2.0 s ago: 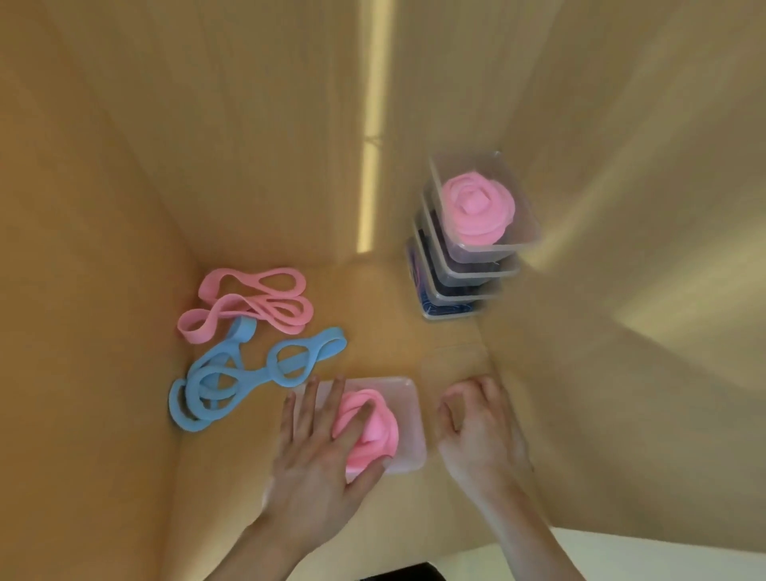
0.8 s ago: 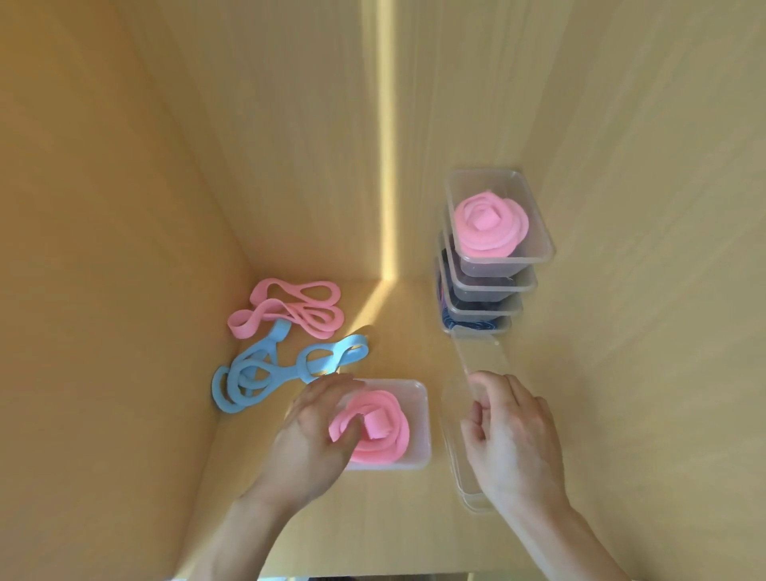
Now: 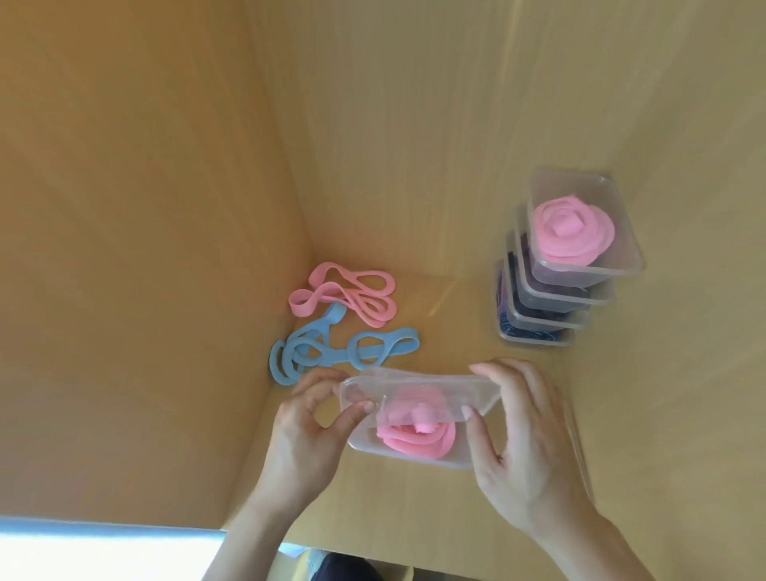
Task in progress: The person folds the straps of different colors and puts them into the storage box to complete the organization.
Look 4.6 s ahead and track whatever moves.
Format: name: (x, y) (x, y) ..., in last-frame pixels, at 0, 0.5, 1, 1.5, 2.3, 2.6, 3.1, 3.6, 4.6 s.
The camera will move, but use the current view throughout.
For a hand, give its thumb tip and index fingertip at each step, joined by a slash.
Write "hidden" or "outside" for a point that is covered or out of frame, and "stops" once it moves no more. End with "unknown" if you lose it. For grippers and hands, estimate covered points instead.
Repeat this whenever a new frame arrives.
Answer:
clear plastic lid: (419, 399) (409, 409) (417, 416) (420, 418) (417, 416) (417, 416) (415, 415) (415, 411) (431, 408)
left hand: (370, 403)/(363, 409) (370, 399)/(355, 357) (373, 402)/(358, 362) (409, 405)/(400, 358) (405, 402)/(397, 360) (394, 398)/(402, 362) (392, 393)/(395, 354) (368, 373)/(367, 344) (394, 407)/(377, 352)
right hand: (472, 405)/(472, 368) (478, 405)/(472, 383) (473, 407)/(472, 385) (464, 410)/(451, 375) (419, 418)/(433, 370) (396, 454)/(417, 374) (388, 462)/(405, 376) (388, 454)/(408, 371) (415, 410)/(418, 383)

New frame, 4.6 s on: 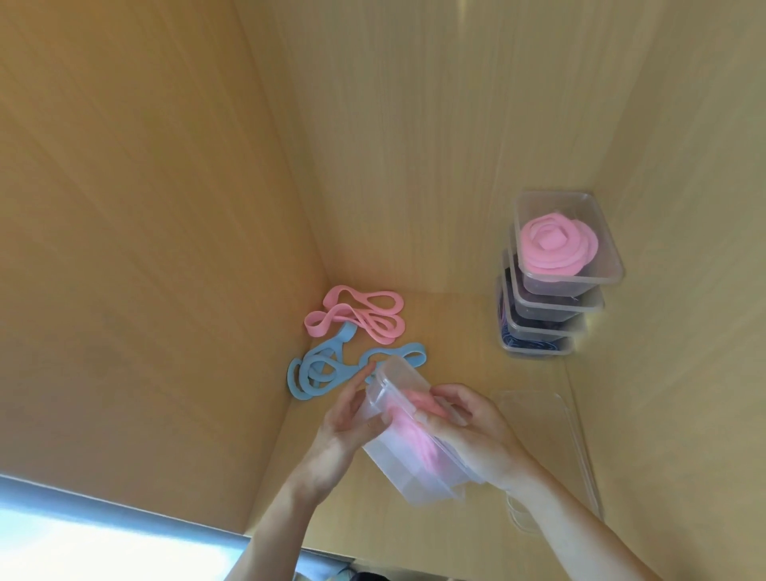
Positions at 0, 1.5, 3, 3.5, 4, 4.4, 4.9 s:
coiled pink strap bundle: (415, 429) (429, 384) (557, 240) (569, 233) (576, 226) (584, 215) (584, 215)
clear plastic box: (425, 429) (438, 378) (553, 237) (571, 234) (580, 231) (591, 210) (591, 210)
clear plastic lid: (434, 418) (453, 368) (552, 235) (576, 229) (585, 223) (595, 201) (595, 201)
clear plastic box: (407, 459) (411, 425) stops
left hand: (399, 417)/(384, 367) (383, 454)/(351, 377) (554, 231)/(531, 194) (553, 233)/(549, 189) (561, 224)/(533, 176) (363, 341)/(369, 325) (313, 456)/(329, 431)
right hand: (418, 419)/(424, 395) (443, 372)/(450, 348) (527, 271)/(611, 213) (540, 250)/(610, 199) (568, 293)/(621, 260) (457, 345)/(444, 335) (399, 376)/(387, 361)

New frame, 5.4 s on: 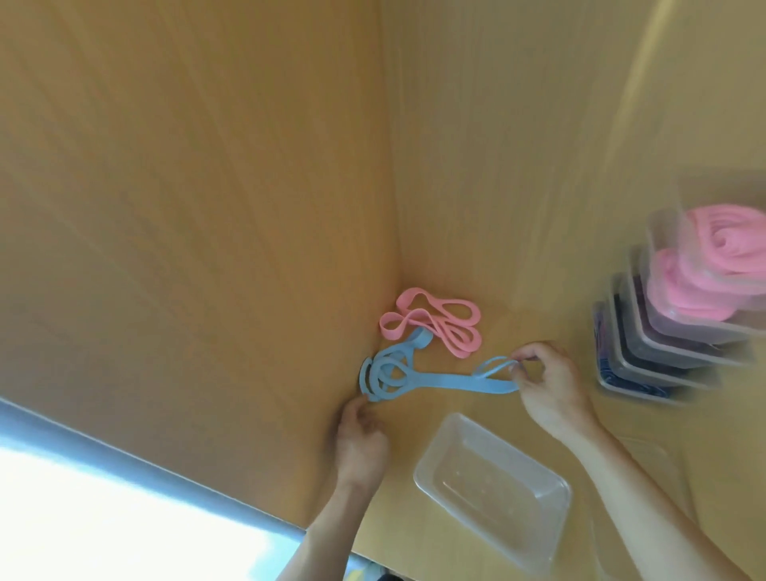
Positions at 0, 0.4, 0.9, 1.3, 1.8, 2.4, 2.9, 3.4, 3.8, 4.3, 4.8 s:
blue strap with loop ends: (445, 381) (484, 389) (544, 366) (552, 318) (617, 305) (588, 216) (594, 204) (596, 192) (602, 200) (607, 169) (630, 174)
blue strap with loop ends: (393, 361) (396, 355) (403, 345) (492, 284) (569, 243) (569, 237) (567, 233) (568, 213) (581, 223) (566, 204) (567, 209)
left hand: (375, 426)/(370, 398) (385, 395)/(389, 384) (391, 287)/(385, 271) (498, 208)/(499, 185) (648, 132)/(636, 114) (613, 44)/(610, 35) (636, 12)/outside outside (562, 34)/outside (569, 237)/(603, 211) (566, 227)/(607, 229)
right hand: (511, 367)/(509, 364) (547, 351)/(561, 356) (576, 297)/(587, 294) (564, 244)/(576, 244) (616, 169)/(628, 171) (669, 87)/(710, 66) (675, 12)/outside outside outside outside outside

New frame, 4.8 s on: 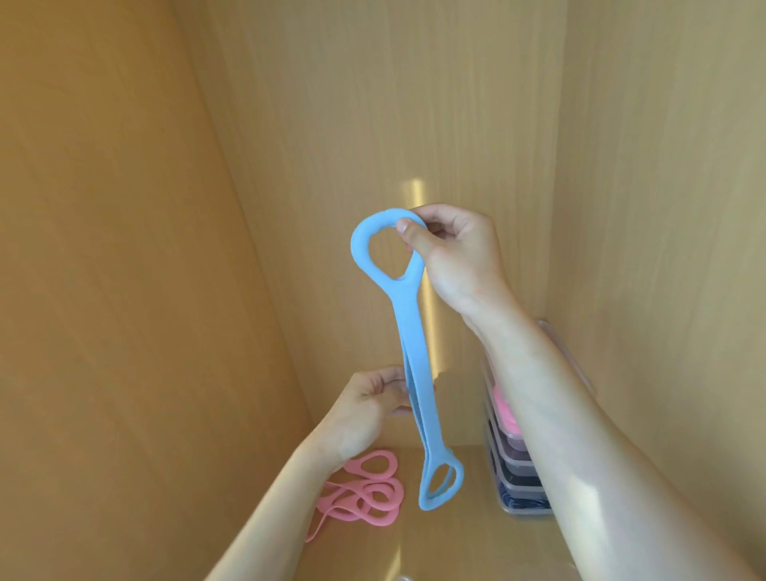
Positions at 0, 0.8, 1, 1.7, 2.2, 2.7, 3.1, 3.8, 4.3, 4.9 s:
blue strap with loop ends: (418, 357) (419, 358) (410, 352) (355, 347) (384, 354) (393, 354) (370, 396) (406, 445) (397, 463) (386, 459)
blue strap with loop ends: (409, 371) (420, 362) (413, 357) (355, 350) (381, 357) (390, 356) (372, 396) (406, 445) (397, 463) (386, 459)
left hand: (403, 390)/(430, 387) (421, 388)/(440, 393) (408, 394)/(433, 391) (333, 322)/(343, 303) (361, 318)/(372, 301) (370, 316)/(379, 300) (324, 364)/(314, 350) (363, 408)/(373, 412) (398, 452)/(399, 469) (386, 449)/(378, 440)
right hand: (401, 223)/(398, 227) (407, 223)/(407, 228) (408, 233)/(409, 234) (411, 405)/(415, 403) (419, 415)/(420, 400) (421, 409)/(409, 406) (422, 426)/(430, 430) (420, 435)/(416, 419) (403, 454)/(423, 455) (406, 451)/(409, 449)

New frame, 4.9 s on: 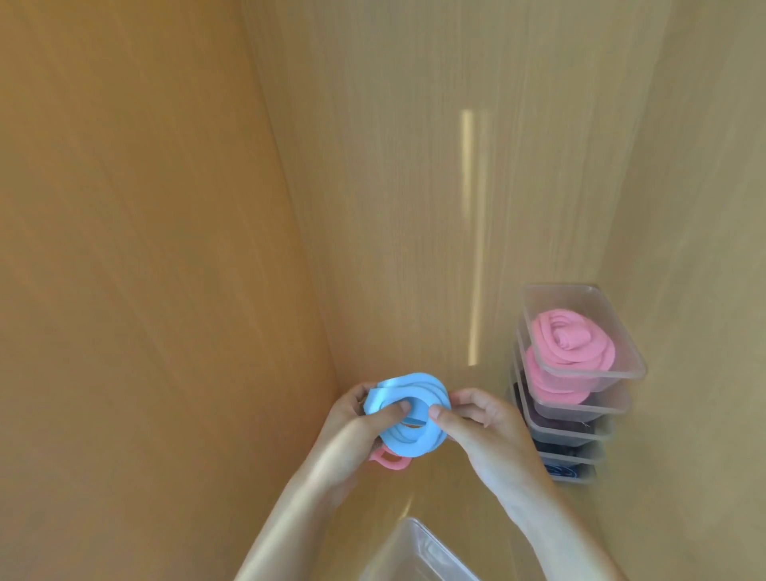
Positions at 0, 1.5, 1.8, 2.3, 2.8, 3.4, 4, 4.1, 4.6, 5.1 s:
clear plastic box: (418, 555) (418, 555) (418, 555) (418, 555) outside outside outside stops
clear plastic lid: hidden outside outside outside outside outside outside outside outside (559, 565)
blue strap with loop ends: (408, 414) (426, 492) (428, 515) (430, 563) outside outside stops
blue strap with loop ends: (408, 414) (426, 492) (428, 515) (430, 563) outside outside stops
left hand: (410, 405)/(400, 395) (426, 476)/(443, 466) (430, 500)/(448, 496) (439, 550)/(432, 537) (387, 551)/(392, 525) outside/(382, 553) outside/(396, 550) outside/(403, 552) outside/(405, 546) (416, 565)/(421, 526)
right hand: (431, 409)/(433, 407) (448, 495)/(452, 492) (442, 517)/(450, 519) (454, 556)/(446, 573) outside (449, 574)/(460, 578) outside outside outside outside/(553, 559)

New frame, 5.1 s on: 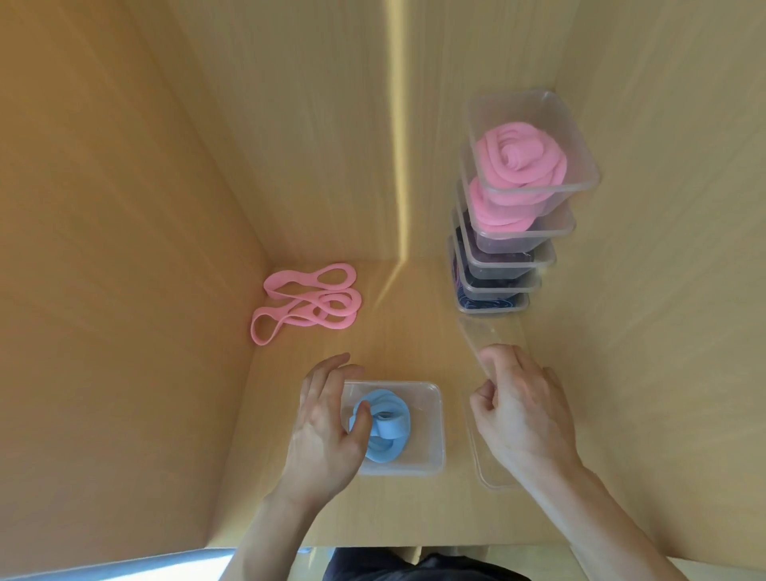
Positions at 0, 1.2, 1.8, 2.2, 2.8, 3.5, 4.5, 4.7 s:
clear plastic box: (389, 428) (389, 428) (389, 428) (389, 428) (389, 428) (389, 428) (369, 410) (379, 405)
clear plastic lid: (497, 377) (384, 418) (383, 430) (383, 430) (388, 430) (382, 423) (369, 405) (378, 397)
blue strap with loop ends: (382, 425) (382, 425) (382, 425) (382, 425) (382, 425) (382, 425) (376, 413) (380, 407)
blue strap with loop ends: (382, 425) (382, 425) (382, 425) (382, 425) (382, 425) (382, 425) (376, 413) (380, 407)
left hand: (364, 403)/(367, 370) (331, 400)/(316, 365) (326, 424)/(323, 390) (329, 434)/(341, 385) (365, 416)/(358, 375) (358, 405)/(354, 366) (318, 394)/(338, 374) (355, 401)/(349, 367)
right hand: (498, 397)/(490, 374) (445, 379)/(445, 373) (435, 387)/(432, 384) (439, 404)/(419, 380) (429, 390)/(403, 376) (371, 435)/(375, 362) (354, 444)/(374, 353) (364, 418)/(386, 345)

